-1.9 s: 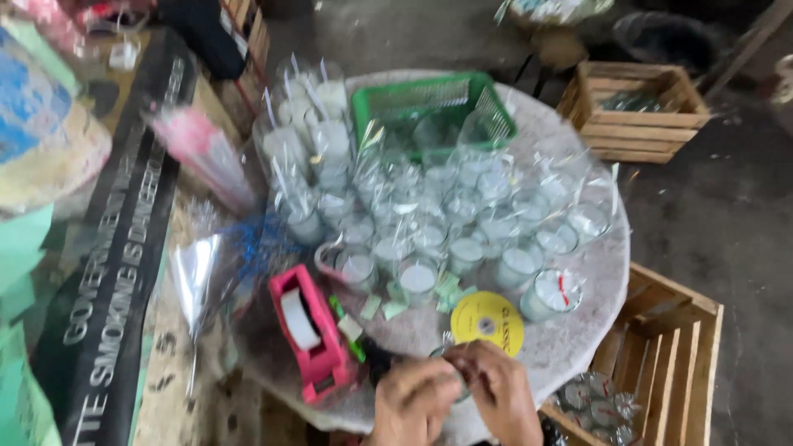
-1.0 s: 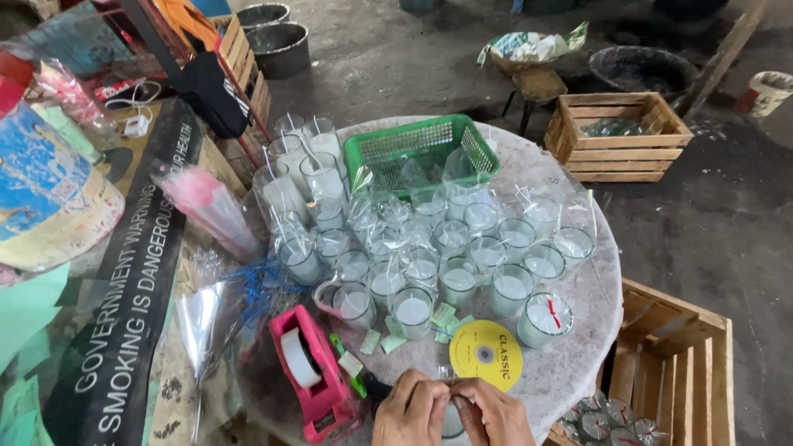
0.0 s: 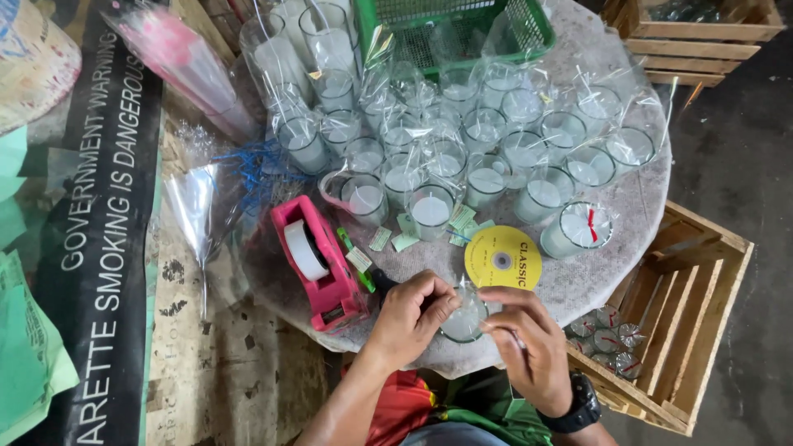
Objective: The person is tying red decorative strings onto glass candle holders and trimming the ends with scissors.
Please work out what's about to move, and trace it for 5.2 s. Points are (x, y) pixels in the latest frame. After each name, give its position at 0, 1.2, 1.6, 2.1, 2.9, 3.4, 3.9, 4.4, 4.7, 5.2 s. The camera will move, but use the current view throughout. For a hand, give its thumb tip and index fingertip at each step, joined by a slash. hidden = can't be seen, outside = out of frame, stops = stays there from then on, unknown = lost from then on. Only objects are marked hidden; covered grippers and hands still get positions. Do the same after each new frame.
left hand: (458, 298)/(447, 303) (439, 288)/(427, 292) (459, 282)/(454, 287) (466, 329)/(467, 316) (446, 297)/(436, 289) (460, 327)/(473, 318) (469, 295)/(457, 290) (462, 305)/(458, 307) (459, 310)/(455, 313) (460, 301)/(454, 309)
right hand: (498, 323)/(485, 329) (536, 328)/(519, 320) (472, 352)/(466, 340) (474, 308)/(471, 302) (480, 298)/(478, 305) (474, 305)/(467, 301) (476, 311)/(475, 309) (480, 308)/(479, 304) (489, 312)/(485, 310) (477, 318)/(477, 317)

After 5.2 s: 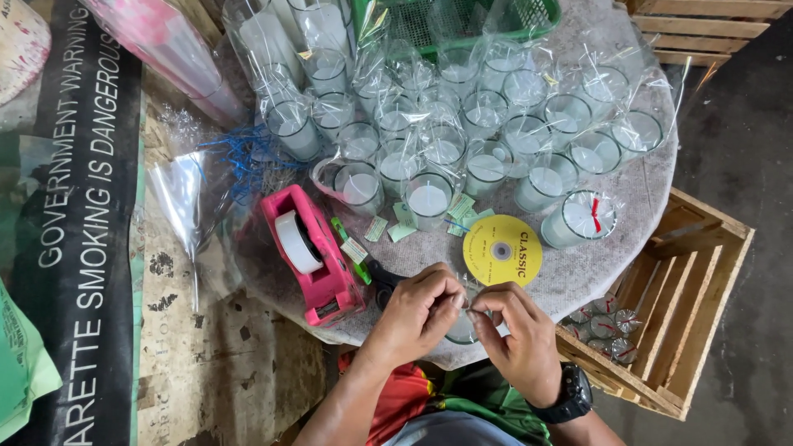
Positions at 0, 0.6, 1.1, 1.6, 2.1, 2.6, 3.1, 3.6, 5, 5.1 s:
cellophane-wrapped glass candle: (462, 318) (464, 310) (464, 310) (464, 310) (447, 312) (457, 294) stops
black-handled scissors: (382, 279) (382, 279) (412, 286) (389, 312) (383, 329) (409, 376) (403, 396) (448, 359) (403, 274) (403, 274)
red ribbon: (502, 304) (502, 304) (502, 304) (502, 304) (502, 304) (502, 304) (502, 304) (502, 304) (522, 296) (502, 302)
left hand: (461, 297)/(453, 305) (444, 283)/(420, 292) (417, 278)/(405, 263) (404, 354)/(399, 344) (398, 349)/(385, 312) (421, 416)/(433, 380) outside/(445, 399) (448, 417)/(458, 373) (537, 399)/(548, 355) (534, 393)/(546, 349)
right hand: (477, 314)/(477, 313) (515, 351)/(514, 360) (500, 362)/(506, 339) (483, 336)/(479, 316) (439, 292)/(440, 282) (482, 305)/(473, 298) (461, 300)/(451, 295) (514, 327)/(502, 328) (507, 404)/(517, 394) (503, 409)/(513, 404)

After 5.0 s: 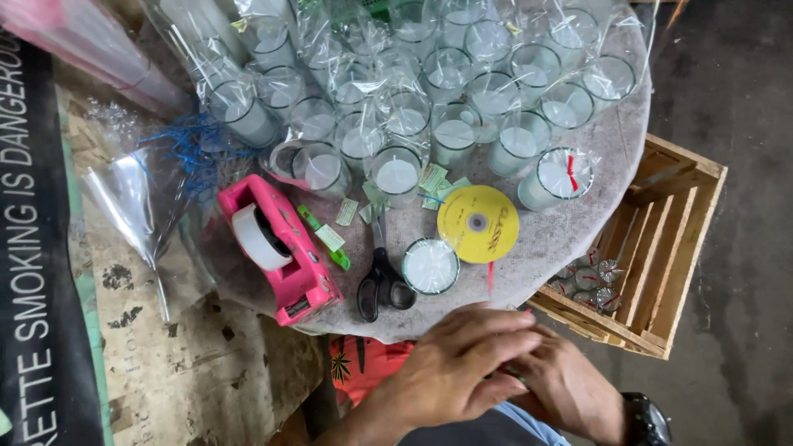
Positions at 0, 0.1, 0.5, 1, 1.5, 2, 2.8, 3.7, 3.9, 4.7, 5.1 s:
cellophane-wrapped glass candle: (430, 266) (430, 266) (430, 266) (430, 266) (432, 273) (433, 275) (427, 288) (430, 286) (428, 288) (422, 283) (416, 285)
red ribbon: (491, 278) (471, 285) (417, 299) (419, 309) (435, 301) (440, 300) (429, 281) (434, 285) (433, 283) (424, 289) (421, 303)
left hand: (516, 380)/(525, 332) (514, 372)/(523, 326) (477, 373)/(474, 324) (415, 250)/(409, 250) (414, 254)/(408, 260) (435, 288)/(432, 284) (422, 273)/(419, 275) (422, 281)/(422, 284) (424, 282)/(421, 287) (421, 314)/(412, 320) (433, 324)/(419, 342)
right hand: (491, 380)/(501, 368) (488, 385)/(497, 379) (491, 373)/(492, 362) (445, 232)/(440, 232) (463, 249)/(462, 245) (452, 294)/(457, 286) (444, 278)/(447, 279) (453, 278)/(449, 280) (449, 280)/(448, 280) (433, 294)/(437, 260) (435, 272)/(440, 274)

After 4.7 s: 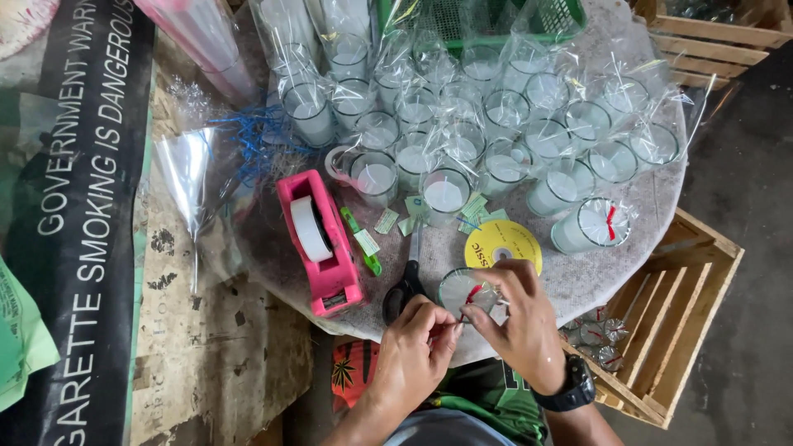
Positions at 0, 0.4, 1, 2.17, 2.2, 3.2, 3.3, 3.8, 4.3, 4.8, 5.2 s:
cellophane-wrapped glass candle: (466, 294) (459, 295) (455, 298) (468, 287) (468, 287) (468, 287) (468, 287) (470, 297) (474, 301) (476, 287) (476, 278)
black-handled scissors: (409, 279) (409, 279) (409, 279) (440, 380) (443, 379) (466, 344) (461, 347) (425, 312) (450, 286) (449, 280) (417, 300)
red ribbon: (471, 299) (461, 311) (452, 313) (497, 310) (499, 310) (499, 322) stops
left hand: (456, 325)/(445, 329) (467, 335)/(450, 351) (448, 343)/(445, 339) (446, 367)/(451, 389) (445, 386)/(453, 391) (475, 388)/(475, 344) (471, 390)/(473, 335) (390, 328)/(404, 281) (418, 301)/(420, 266) (416, 300)/(417, 263) (403, 331)/(391, 312)
right hand: (471, 307)/(476, 277) (474, 288)/(478, 290) (473, 303)/(483, 267) (510, 328)/(509, 331) (510, 327)/(510, 330) (508, 332)/(508, 335) (523, 318)/(517, 307) (489, 275)/(482, 271) (480, 281)/(486, 282) (489, 276)/(490, 282) (510, 342)/(501, 308)

